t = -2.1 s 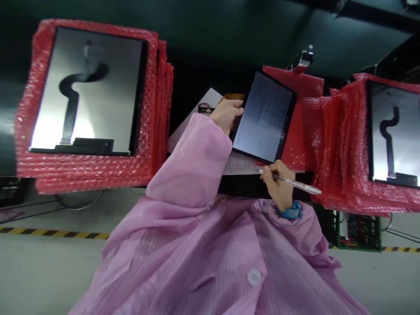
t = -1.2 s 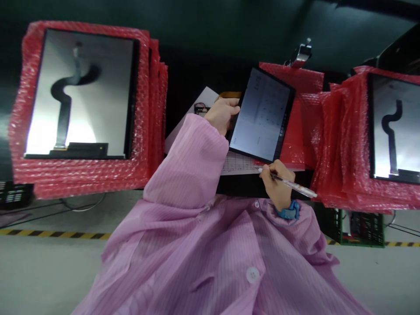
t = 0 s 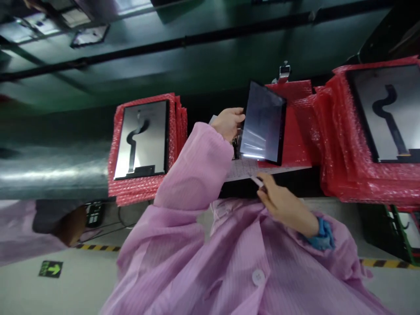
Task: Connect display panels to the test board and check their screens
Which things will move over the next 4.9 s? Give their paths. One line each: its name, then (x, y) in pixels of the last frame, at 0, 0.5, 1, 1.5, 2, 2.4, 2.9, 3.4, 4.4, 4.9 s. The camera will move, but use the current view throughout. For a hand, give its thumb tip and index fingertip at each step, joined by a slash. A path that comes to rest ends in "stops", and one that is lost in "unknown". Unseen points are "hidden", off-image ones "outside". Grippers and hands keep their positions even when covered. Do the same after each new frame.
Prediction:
display panel with black flex cable: (263, 123) (263, 122) (260, 123) (257, 127) (250, 127) stops
white and clear pen: (260, 184) (218, 176) (261, 173) (256, 197) (245, 186) (243, 186) (242, 186) (244, 186) stops
left hand: (244, 117)/(256, 111) (246, 115)/(259, 108) (241, 118)/(253, 110) (236, 123)/(246, 117) (234, 115)/(244, 116) (233, 115)/(246, 117) (234, 113)/(241, 118) (233, 114)/(238, 119) (233, 113)/(245, 118) (232, 114)/(241, 118)
right hand: (262, 189)/(254, 171) (225, 186)/(214, 185) (252, 178)/(238, 178) (241, 187)/(242, 184) (225, 178)/(229, 181) (224, 176)/(232, 185) (224, 176)/(231, 185) (225, 176)/(232, 186) stops

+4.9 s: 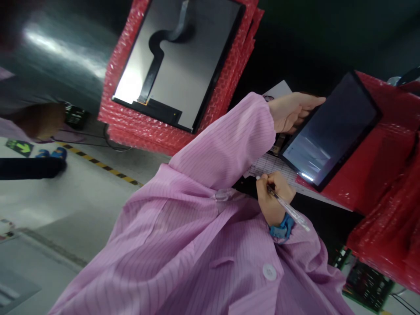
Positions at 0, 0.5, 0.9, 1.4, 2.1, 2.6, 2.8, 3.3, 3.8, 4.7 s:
display panel with black flex cable: (331, 130) (331, 130) (331, 130) (337, 135) (346, 142) (329, 138) (327, 139) (326, 136) (336, 140) (338, 140)
white and clear pen: (283, 203) (284, 203) (285, 204) (370, 223) (394, 174) (378, 146) (367, 145) (359, 143) (384, 166) (348, 182)
left hand: (323, 100)/(331, 115) (322, 100)/(333, 116) (322, 100)/(333, 114) (319, 106)/(331, 115) (342, 121)/(348, 119) (327, 120)/(331, 113) (329, 121)/(331, 114) (325, 119)/(330, 112) (330, 120)/(332, 115) (327, 118)/(334, 116)
right hand: (263, 175)/(266, 192) (264, 175)/(268, 193) (265, 175)/(268, 193) (387, 179)/(398, 156) outside (393, 131)/(393, 129) (381, 132)/(380, 129) (372, 132)/(375, 125) (395, 144)/(392, 144) (357, 149)/(346, 144)

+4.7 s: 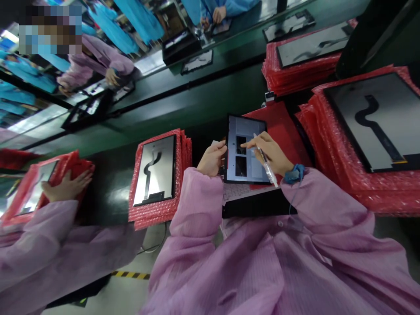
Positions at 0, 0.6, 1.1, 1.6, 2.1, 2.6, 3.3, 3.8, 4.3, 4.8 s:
display panel with black flex cable: (248, 150) (247, 150) (247, 149) (253, 147) (254, 150) (259, 143) (278, 130) (264, 148) (258, 151) (259, 149)
white and clear pen: (268, 166) (265, 167) (291, 144) (273, 151) (274, 150) (278, 153) (316, 150) (290, 155) (248, 156) (245, 159)
orange ribbon cable of the test board: hidden hidden hidden hidden (218, 142) (218, 142) (218, 142) (225, 147) (229, 150) (235, 155)
left hand: (231, 146)/(235, 142) (232, 144)/(236, 142) (235, 142)/(242, 136) (224, 144)/(230, 140) (239, 179)/(235, 166) (244, 181)/(237, 164) (255, 184)/(248, 164) (221, 140)/(221, 135) (229, 152)/(229, 154) (235, 157)/(236, 159)
right hand: (252, 150)/(246, 151) (252, 148)/(244, 147) (273, 127)/(268, 118) (252, 139)/(241, 129) (255, 139)/(246, 129) (251, 153)/(251, 130) (298, 140)/(310, 128) (280, 150)/(284, 143) (243, 149)/(248, 148) (242, 156)/(241, 153)

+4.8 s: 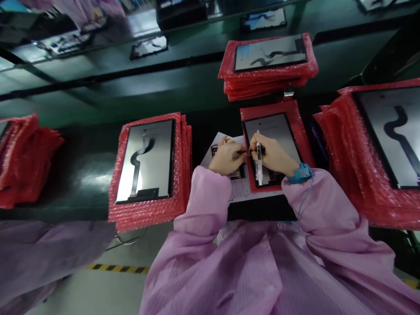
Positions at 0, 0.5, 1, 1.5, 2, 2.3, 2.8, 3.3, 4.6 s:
display panel with black flex cable: (274, 149) (274, 149) (273, 151) (274, 150) (273, 152) (272, 150) (131, 168) (141, 174) (141, 174)
white and clear pen: (259, 158) (263, 161) (308, 131) (284, 140) (285, 138) (298, 130) (281, 151) (283, 153) (315, 149)
red bubble wrap sleeve: (276, 147) (276, 147) (276, 147) (275, 148) (275, 152) (269, 151) (144, 170) (147, 176) (147, 176)
orange ribbon cable of the test board: (244, 152) (246, 153) (228, 125) stops
left hand: (244, 154)/(245, 157) (246, 153)/(246, 157) (229, 145)/(218, 129) (261, 182)/(257, 164) (269, 167)/(255, 158) (274, 157)/(261, 150) (111, 166)/(110, 168) (138, 179)/(130, 170) (228, 187)/(205, 164)
right hand: (255, 155)/(256, 152) (250, 154)/(258, 152) (298, 116)/(303, 121) (294, 137)/(297, 132) (299, 138)/(300, 131) (302, 126)/(300, 123) (288, 143)/(279, 136) (291, 141)/(279, 131) (254, 186)/(262, 162)

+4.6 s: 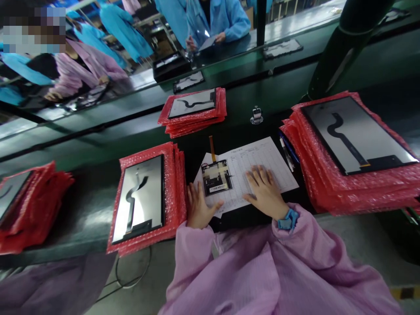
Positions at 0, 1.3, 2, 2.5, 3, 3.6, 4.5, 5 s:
display panel with black flex cable: (354, 134) (354, 134) (301, 167) (256, 169) (253, 166) (257, 165) (256, 164) (250, 164)
red bubble wrap sleeve: (352, 138) (347, 147) (298, 173) (256, 173) (256, 168) stops
orange ribbon cable of the test board: (212, 146) (212, 146) (212, 146) (212, 146) (212, 146) (205, 136) (208, 144) (223, 155)
left hand: (220, 200)/(198, 183) (327, 160)/(325, 155) (288, 181)/(277, 172) (243, 179)/(237, 178) (215, 154)/(208, 145) (210, 143)/(209, 141) (208, 144)/(215, 149) (222, 155)/(225, 161)
right hand: (243, 194)/(246, 173) (337, 186)/(339, 182) (337, 219)/(344, 201) (278, 183)/(279, 169) (249, 172)/(244, 164) (244, 169)/(243, 151) (243, 167)/(238, 151) (238, 156)/(236, 167)

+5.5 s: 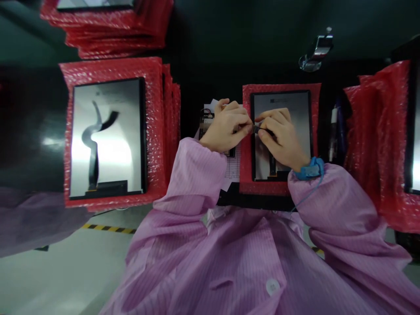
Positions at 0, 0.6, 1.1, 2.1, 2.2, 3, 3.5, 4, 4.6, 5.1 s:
display panel with black flex cable: (282, 136) (282, 135) (283, 135) (286, 138) (286, 138) (305, 127) (241, 131) (258, 116) (257, 123) (251, 126)
orange ribbon cable of the test board: (251, 128) (252, 128) (252, 129) (238, 115) (238, 115) (238, 115) hidden hidden hidden hidden
left hand: (253, 124)/(249, 132) (253, 128)/(247, 136) (254, 132)/(249, 136) (234, 155)/(234, 142) (234, 156)/(233, 141) (263, 160)/(259, 151) (219, 125)/(220, 105) unknown
right hand: (259, 130)/(259, 137) (257, 132)/(259, 139) (255, 133)/(257, 139) (309, 114)/(297, 111) (316, 133)/(309, 126) (326, 193)/(340, 152) (240, 188)/(236, 148) (253, 171)/(276, 127) (237, 135)/(259, 81) unknown

